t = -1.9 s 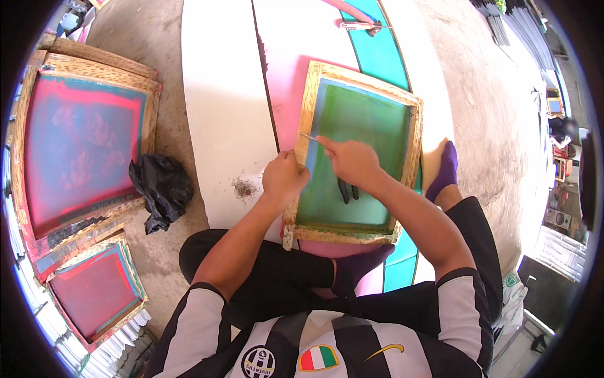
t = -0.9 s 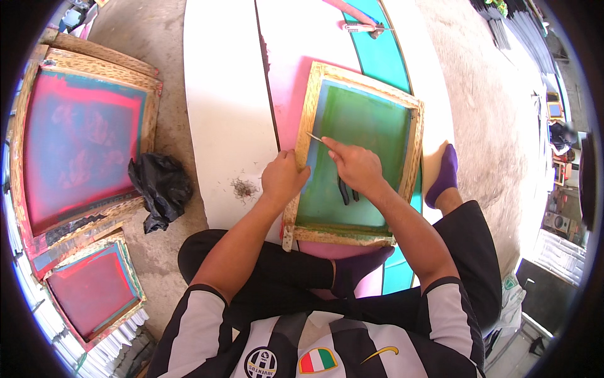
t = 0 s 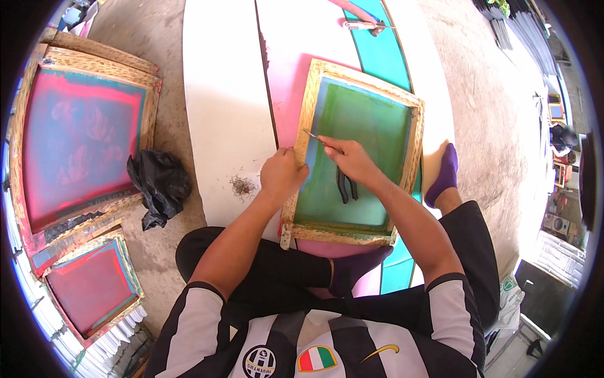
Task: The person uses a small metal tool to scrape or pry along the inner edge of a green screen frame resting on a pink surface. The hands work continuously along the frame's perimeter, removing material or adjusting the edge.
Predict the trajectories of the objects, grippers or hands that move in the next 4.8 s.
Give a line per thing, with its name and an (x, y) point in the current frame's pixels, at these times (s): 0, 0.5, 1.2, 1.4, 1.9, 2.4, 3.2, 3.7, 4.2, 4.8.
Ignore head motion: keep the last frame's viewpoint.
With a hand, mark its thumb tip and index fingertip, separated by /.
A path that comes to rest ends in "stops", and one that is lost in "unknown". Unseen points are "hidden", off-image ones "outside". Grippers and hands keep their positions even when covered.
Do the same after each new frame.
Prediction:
right hand: (327, 149)/(319, 135) (325, 143)/(317, 129) (330, 159)/(322, 145) (329, 162)/(322, 147) (324, 159)/(318, 148) (326, 151)/(318, 140) (329, 157)/(319, 141) (325, 153)/(320, 141) (332, 164)/(323, 149) (334, 167)/(320, 149)

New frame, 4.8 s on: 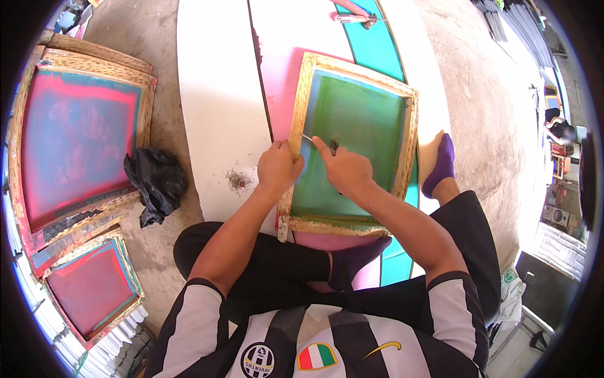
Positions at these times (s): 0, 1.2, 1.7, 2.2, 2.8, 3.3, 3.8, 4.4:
small metal screwdriver: (311, 140) (313, 143) (312, 144) (312, 146) (309, 144) (317, 146) (318, 146) (304, 158)
left hand: (300, 158)/(287, 152) (300, 157)/(286, 150) (301, 157)/(286, 153) (302, 158)/(288, 154) (300, 157)/(285, 154) (301, 157)/(287, 153) (301, 181)/(287, 175) (306, 191)/(302, 186)
right hand: (331, 160)/(317, 141) (322, 151)/(315, 137) (328, 162)/(318, 147) (326, 163)/(315, 145) (328, 159)/(316, 146) (324, 150)/(316, 139) (322, 156)/(320, 145) (300, 167)/(299, 152)

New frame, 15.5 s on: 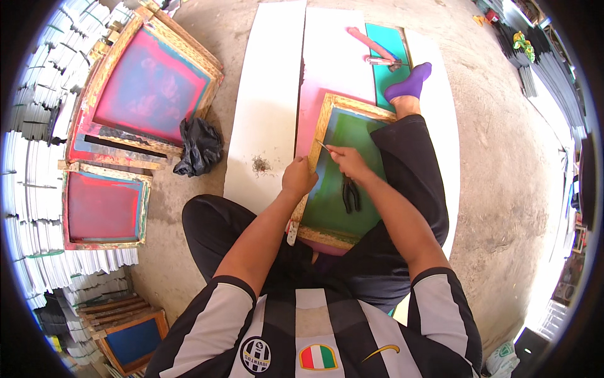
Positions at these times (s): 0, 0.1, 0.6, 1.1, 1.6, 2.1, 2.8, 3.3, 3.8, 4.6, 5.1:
right hand: (333, 153)/(330, 144) (336, 152)/(331, 146) (339, 160)/(334, 154) (340, 168)/(336, 158) (337, 163)/(333, 154) (335, 155)/(331, 146) (339, 163)/(335, 156) (341, 170)/(337, 158) (337, 161)/(335, 150) (341, 171)/(336, 160) (341, 175)/(340, 163)

